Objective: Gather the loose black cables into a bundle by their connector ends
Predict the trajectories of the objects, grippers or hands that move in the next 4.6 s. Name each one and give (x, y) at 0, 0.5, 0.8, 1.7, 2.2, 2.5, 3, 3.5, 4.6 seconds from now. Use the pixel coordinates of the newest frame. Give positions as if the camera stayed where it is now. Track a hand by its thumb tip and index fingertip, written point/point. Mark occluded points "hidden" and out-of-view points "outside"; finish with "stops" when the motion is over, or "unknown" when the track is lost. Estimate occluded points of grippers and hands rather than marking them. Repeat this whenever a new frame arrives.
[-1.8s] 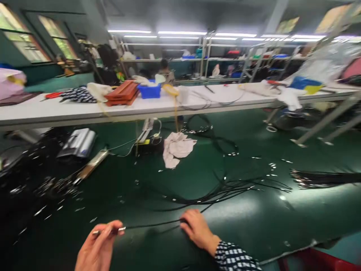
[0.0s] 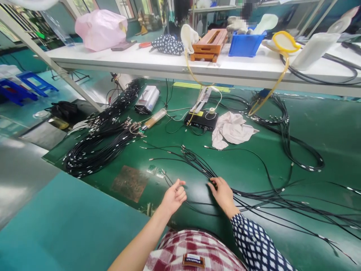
bundle of black cables: (188, 203) (186, 209) (189, 198) (184, 198) (188, 209) (188, 210) (189, 214) (189, 209) (186, 203)
left hand: (180, 181)/(185, 185) (179, 185)/(187, 187) (178, 177)/(185, 177) (185, 187)/(192, 181) (189, 194)/(197, 189) (189, 193)/(199, 192) (186, 190)/(192, 187) (183, 185)/(189, 189) (177, 178)/(182, 183)
right hand: (210, 187)/(211, 185) (208, 205)/(204, 200) (230, 247)/(221, 244) (190, 203)/(191, 203) (196, 197)/(193, 194) (200, 189)/(198, 179) (212, 209)/(212, 216) (217, 231)/(224, 237) (235, 252)/(228, 250)

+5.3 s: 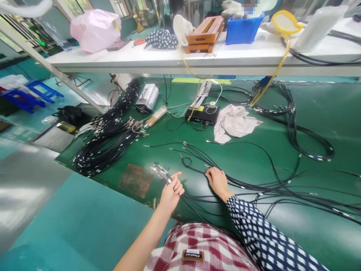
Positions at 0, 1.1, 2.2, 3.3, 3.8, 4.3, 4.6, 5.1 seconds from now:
bundle of black cables: (186, 197) (200, 203) (203, 209) (207, 213) (210, 213) (212, 215) (203, 204) (200, 203)
black cable with looped end: (200, 172) (220, 199) (231, 204) (223, 208) (227, 205) (228, 204) (238, 200) (221, 201)
left hand: (178, 176)/(181, 174) (199, 183)/(206, 182) (202, 189)/(208, 190) (213, 198)/(204, 200) (212, 196)/(202, 197) (215, 196)/(205, 197) (202, 183)/(215, 185) (197, 181)/(210, 180)
right hand: (208, 174)/(208, 174) (226, 215)/(226, 206) (221, 211)/(217, 209) (217, 211)/(211, 215) (231, 228)/(225, 222) (226, 229)/(223, 221) (219, 210)/(216, 204) (207, 212)/(208, 209)

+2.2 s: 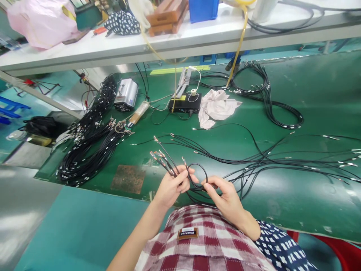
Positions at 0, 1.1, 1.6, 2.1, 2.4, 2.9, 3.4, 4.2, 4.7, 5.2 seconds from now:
bundle of black cables: (191, 189) (195, 192) (198, 192) (200, 193) (189, 184) (188, 184) (183, 179) (190, 180) (189, 184) (210, 179)
black cable with looped end: (205, 175) (199, 180) (201, 177) (201, 176) (213, 172) (201, 177) (197, 171) hidden hidden hidden
left hand: (188, 172)/(193, 172) (197, 176)/(191, 181) (196, 176)/(188, 179) (198, 175)/(191, 178) (186, 166)/(199, 165) (181, 165)/(195, 162) (175, 161)/(187, 160) (179, 164)/(185, 176) unknown
right hand: (207, 188)/(204, 187) (204, 188)/(201, 194) (220, 201)/(214, 197) (215, 203)/(213, 197) (206, 187)/(204, 184) (196, 192)/(197, 189) (194, 190)/(194, 188) (195, 189)/(194, 186) (229, 184)/(225, 179) (317, 178)/(315, 171)

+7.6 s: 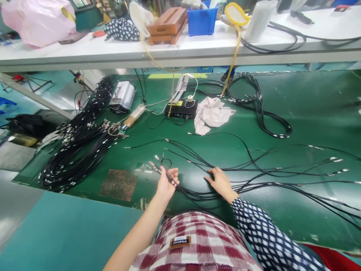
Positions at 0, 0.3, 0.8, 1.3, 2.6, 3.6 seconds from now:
bundle of black cables: (192, 194) (189, 194) (190, 201) (194, 201) (189, 199) (189, 195)
left hand: (163, 167)/(176, 170) (169, 170)/(172, 175) (172, 174)/(174, 180) (172, 172)/(179, 173) (171, 173)/(180, 176) (170, 170)/(175, 171)
right hand: (208, 178)/(209, 175) (209, 180)/(209, 182) (219, 201)/(219, 202) (214, 203)/(214, 203) (188, 165)/(190, 163) (202, 162)/(203, 160)

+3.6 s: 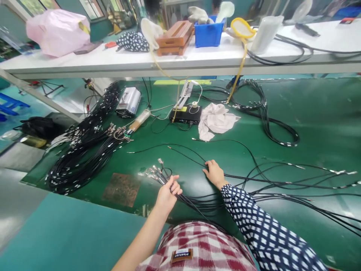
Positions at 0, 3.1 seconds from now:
right hand: (206, 169)/(207, 166) (217, 193)/(211, 188)

